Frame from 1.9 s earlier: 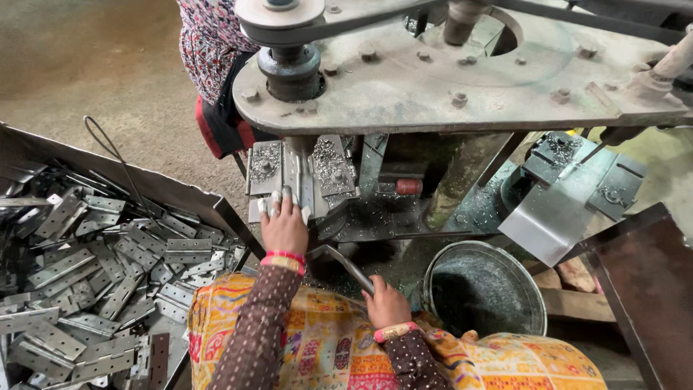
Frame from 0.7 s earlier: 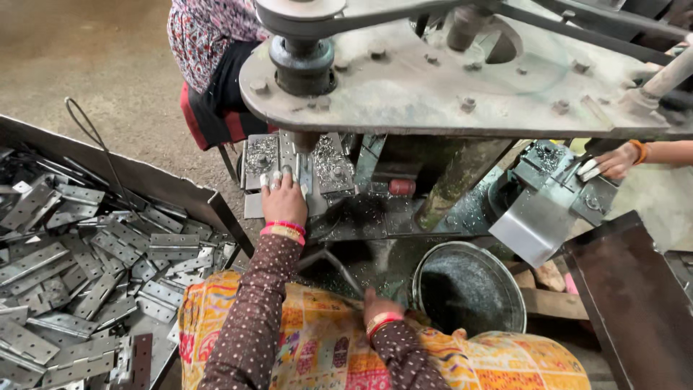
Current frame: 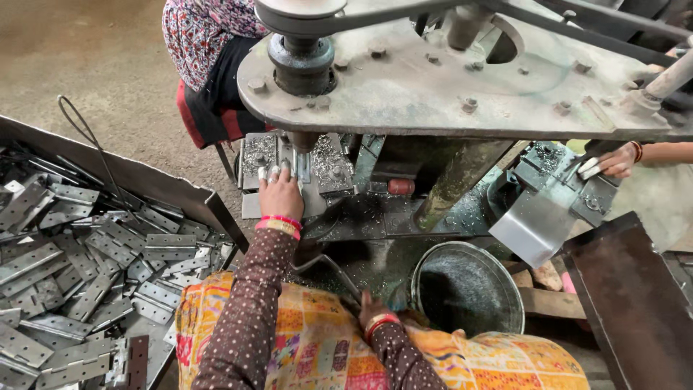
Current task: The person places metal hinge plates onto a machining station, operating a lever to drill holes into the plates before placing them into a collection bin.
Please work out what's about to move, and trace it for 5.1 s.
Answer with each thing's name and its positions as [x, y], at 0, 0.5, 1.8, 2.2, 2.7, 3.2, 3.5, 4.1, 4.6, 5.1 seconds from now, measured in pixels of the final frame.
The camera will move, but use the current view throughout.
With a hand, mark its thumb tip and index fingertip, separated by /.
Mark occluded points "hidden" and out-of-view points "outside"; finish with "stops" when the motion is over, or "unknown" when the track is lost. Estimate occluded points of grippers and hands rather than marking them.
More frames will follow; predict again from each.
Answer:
bent metal lever handle: [337, 270] [341, 264] [339, 257] [338, 257] [338, 264] [340, 258] [339, 266] [336, 270] [340, 269] [350, 261]
steel hinge plate: [296, 164] [298, 163] [280, 192] [303, 190] [296, 180] [296, 174] [296, 169] [293, 165] [298, 158] [299, 154]
left hand: [293, 187]/[293, 180] [295, 186]/[295, 181] [298, 204]/[297, 189] [306, 211]/[297, 200] [297, 202]/[293, 195] [294, 195]/[293, 192] [293, 194]/[290, 190] [289, 189]/[289, 186] [298, 186]/[297, 184] [233, 236]/[226, 223]
right hand: [364, 311]/[372, 305] [370, 308]/[378, 300] [359, 289]/[372, 280] [360, 288]/[373, 283] [367, 309]/[373, 292] [366, 301]/[377, 289] [364, 314]/[371, 307] [361, 312]/[370, 305] [363, 316]/[373, 308] [369, 294]/[379, 284]

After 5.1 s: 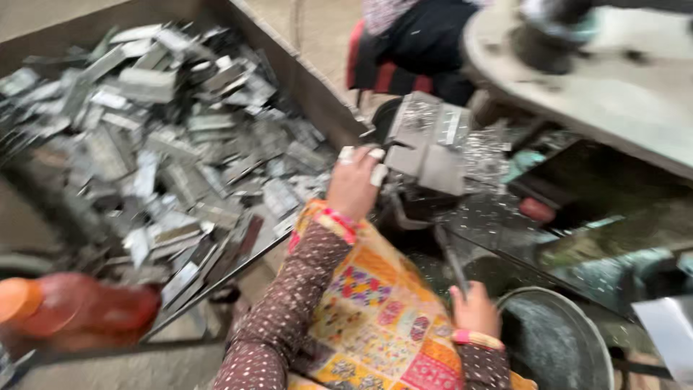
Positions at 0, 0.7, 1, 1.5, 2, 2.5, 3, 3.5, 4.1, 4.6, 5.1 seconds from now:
bent metal lever handle: [448, 251] [450, 244] [452, 248] [452, 249] [455, 250] [447, 247] [446, 246] [430, 251] [430, 252] [425, 259] [430, 259]
steel hinge plate: hidden hidden hidden [223, 206] [351, 176] [448, 175] [448, 160] [451, 152] [454, 144] [454, 147] [458, 140]
left hand: [373, 174]/[374, 159] [252, 206]/[223, 194] [255, 205]/[232, 196] [235, 197]/[231, 196] [320, 175]/[318, 161] [418, 206]/[422, 181] [446, 180]/[437, 173] [438, 178]/[435, 172] [442, 170]/[438, 168] [441, 164]/[439, 164] [442, 164]/[441, 164]
right hand: [453, 291]/[466, 288] [461, 285]/[477, 284] [460, 287]/[472, 286] [462, 287]/[474, 287] [460, 285]/[474, 283] [453, 283]/[467, 282] [453, 285]/[467, 283] [442, 303]/[450, 291] [441, 296]/[445, 294] [440, 297]/[442, 300] [436, 313]/[449, 309]

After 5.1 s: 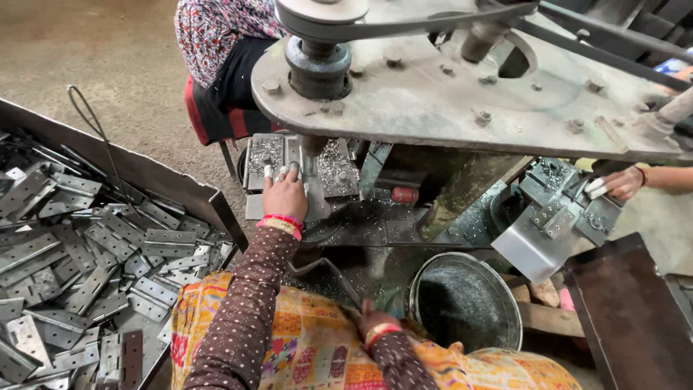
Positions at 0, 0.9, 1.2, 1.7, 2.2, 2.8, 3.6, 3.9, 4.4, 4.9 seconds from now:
bent metal lever handle: [337, 273] [334, 260] [337, 263] [338, 261] [337, 260] [336, 270] [337, 267] [338, 267] [338, 262] [338, 257]
steel hinge plate: [300, 164] [307, 225] [278, 177] [284, 187] [301, 186] [295, 181] [297, 171] [299, 162] [296, 158] [295, 151]
left hand: [297, 190]/[297, 190] [301, 236]/[298, 227] [294, 190]/[283, 188] [277, 205]/[272, 191] [303, 208]/[299, 204] [295, 202]/[289, 198] [295, 198]/[293, 197] [296, 185]/[296, 185] [294, 190]/[294, 189] [294, 182]/[295, 181]
right hand: [362, 320]/[371, 308] [355, 291]/[369, 282] [354, 293]/[368, 285] [355, 292]/[369, 283] [356, 290]/[369, 279] [360, 312]/[370, 306] [365, 301]/[371, 300] [368, 302]/[373, 298] [370, 306]/[375, 295] [363, 299]/[375, 291]

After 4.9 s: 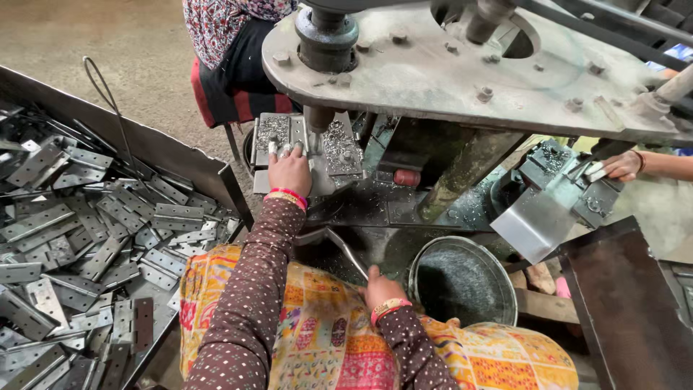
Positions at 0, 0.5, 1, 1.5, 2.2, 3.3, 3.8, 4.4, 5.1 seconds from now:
bent metal lever handle: [341, 244] [337, 260] [350, 245] [349, 241] [357, 249] [344, 251] stops
steel hinge plate: [304, 138] [291, 144] [311, 142] [311, 142] [311, 142] [311, 142] [311, 142] hidden hidden
steel hinge plate: hidden hidden hidden [47, 313] [67, 323] [316, 188] [312, 173] [310, 165] [312, 155]
left hand: [302, 167]/[303, 167] [297, 178]/[299, 169] [131, 308]/[105, 306] [82, 312]/[23, 322] [84, 326]/[79, 320] [314, 218]/[311, 207] [310, 193]/[306, 187] [307, 188]/[306, 183] [307, 179]/[307, 176]

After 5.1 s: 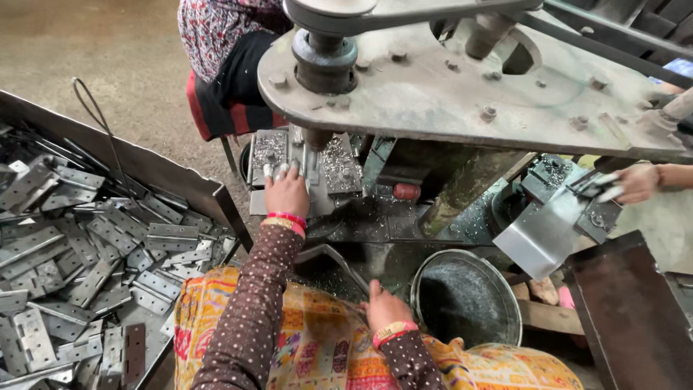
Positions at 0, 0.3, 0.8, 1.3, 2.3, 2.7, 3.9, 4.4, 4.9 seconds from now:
bent metal lever handle: [340, 261] [337, 263] [338, 276] [339, 260] [335, 262] [338, 261] [336, 268] stops
steel hinge plate: [304, 165] [300, 158] [306, 160] [301, 182] [301, 203] [299, 189] [299, 176] [301, 170] [302, 160]
left hand: [300, 189]/[300, 185] [300, 194]/[297, 192] [301, 186]/[302, 184] [304, 217]/[304, 213] [307, 231]/[294, 211] [300, 200]/[297, 192] [300, 199]/[297, 196] [300, 191]/[299, 187] [301, 184]/[300, 183]
right hand: [367, 305]/[379, 293] [363, 309]/[369, 302] [361, 317]/[370, 311] [360, 296]/[373, 286] [352, 295]/[366, 286] [355, 294]/[368, 284] [363, 310]/[370, 302] [362, 311]/[370, 305] [364, 303]/[372, 297]

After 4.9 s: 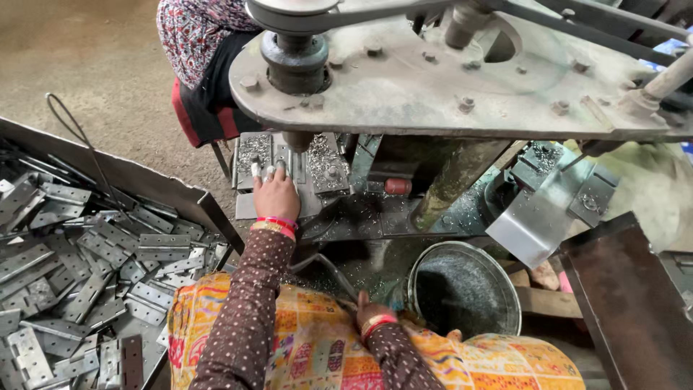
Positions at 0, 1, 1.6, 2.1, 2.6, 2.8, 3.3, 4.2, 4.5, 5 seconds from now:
bent metal lever handle: [332, 270] [341, 268] [335, 257] [339, 260] [349, 260] [345, 260] [348, 262] [342, 265] [342, 266] [341, 260]
steel hinge plate: hidden hidden [42, 360] [26, 356] [31, 346] [72, 253] [207, 200] [288, 209] [296, 204] [299, 188]
left hand: [288, 186]/[288, 185] [264, 233]/[259, 221] [67, 351]/[3, 361] [43, 360]/[21, 361] [27, 371]/outside [55, 270]/[28, 252] [191, 212]/[180, 202] [252, 237]/[238, 210] [290, 237]/[284, 221] [298, 209]/[294, 202]
right hand: [361, 301]/[369, 294] [356, 298]/[365, 288] [356, 286]/[368, 272] [356, 286]/[368, 272] [364, 286]/[375, 274] [363, 286]/[373, 273] [363, 287]/[373, 276] [357, 289]/[366, 278] stops

